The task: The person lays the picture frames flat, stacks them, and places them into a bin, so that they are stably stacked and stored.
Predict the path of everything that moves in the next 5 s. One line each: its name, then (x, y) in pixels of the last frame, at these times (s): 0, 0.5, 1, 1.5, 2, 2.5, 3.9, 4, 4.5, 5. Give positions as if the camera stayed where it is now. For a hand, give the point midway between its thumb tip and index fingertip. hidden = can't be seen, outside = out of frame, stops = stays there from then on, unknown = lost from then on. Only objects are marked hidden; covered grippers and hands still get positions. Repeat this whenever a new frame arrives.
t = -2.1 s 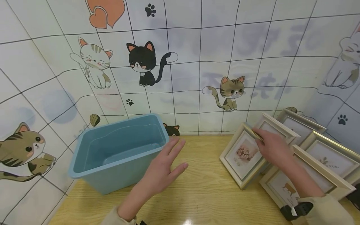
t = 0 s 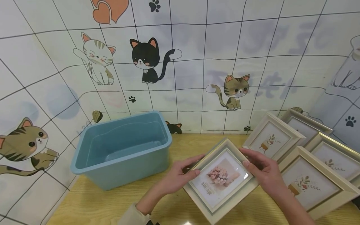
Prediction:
picture frame with pink flower photo: (220, 179) (219, 175) (209, 178) (209, 185) (209, 191) stops
left hand: (205, 163) (194, 160) (192, 157) (192, 164) (193, 171) stops
right hand: (244, 156) (244, 161) (237, 174) (236, 184) (236, 190) (236, 192) (272, 167) (284, 162) (332, 150) (319, 153)

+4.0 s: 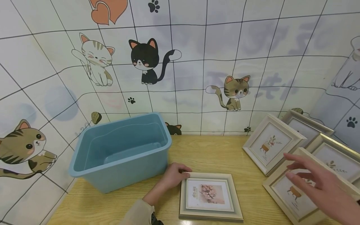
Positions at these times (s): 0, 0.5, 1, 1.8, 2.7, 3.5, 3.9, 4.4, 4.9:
light wood picture frame with deer print: (304, 186) (304, 186) (304, 186) (299, 189) (246, 195) (228, 197) (230, 198) (232, 196) (232, 194)
left hand: (193, 174) (193, 174) (193, 174) (192, 172) (218, 171) (221, 172) (220, 175) (218, 175) (215, 174)
right hand: (285, 164) (334, 151) (320, 154) (317, 165) (270, 167) (249, 170) (251, 171) (255, 171) (256, 169)

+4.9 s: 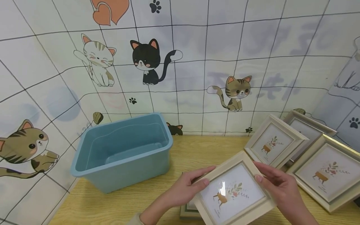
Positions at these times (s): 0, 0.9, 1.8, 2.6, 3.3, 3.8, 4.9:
light wood picture frame with deer print: (232, 194) (218, 184) (210, 191) stops
left hand: (214, 173) (196, 164) (192, 170) (192, 173) stops
right hand: (257, 170) (245, 171) (235, 185) (236, 190) (245, 178) (278, 156) (303, 130)

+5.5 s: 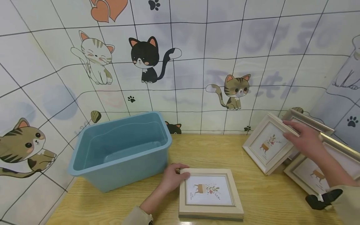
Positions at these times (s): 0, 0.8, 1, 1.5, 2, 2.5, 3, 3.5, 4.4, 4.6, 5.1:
white picture frame with deer print: (270, 142) (274, 143) (268, 151) (242, 183) (226, 195) (226, 192) (229, 184) (224, 180) (209, 185) stops
left hand: (192, 171) (190, 164) (192, 158) (199, 154) (217, 166) (215, 169) (210, 170) (201, 164) (195, 163) stops
right hand: (287, 126) (307, 131) (303, 137) (272, 160) (250, 169) (251, 167) (255, 164) (253, 168) (241, 192) (242, 192) (241, 195)

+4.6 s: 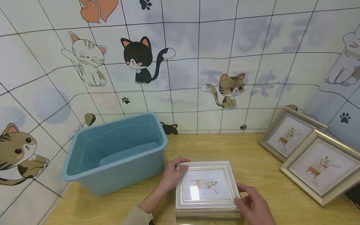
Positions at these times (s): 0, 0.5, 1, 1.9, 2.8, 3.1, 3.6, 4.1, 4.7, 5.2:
shiny gold picture frame with deer print: (321, 166) (321, 166) (321, 166) (321, 166) (321, 166) (321, 166) (316, 169) (297, 174) (266, 181) (237, 193)
left hand: (191, 164) (190, 165) (190, 167) (190, 167) (191, 167) (190, 167) (190, 167) (188, 161) (202, 162) (217, 166)
right hand: (238, 192) (238, 194) (238, 194) (308, 160) unknown

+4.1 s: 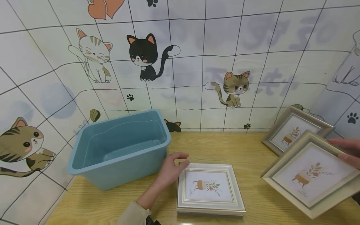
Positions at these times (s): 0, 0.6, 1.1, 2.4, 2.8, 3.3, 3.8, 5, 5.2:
shiny gold picture frame with deer print: (302, 172) (271, 179) (241, 190) (232, 189) (234, 188) (236, 182) (238, 175) (211, 183) (210, 183)
left hand: (191, 159) (206, 159) (222, 163) (229, 175) (226, 174) (218, 171) (209, 167) (188, 158) (188, 159)

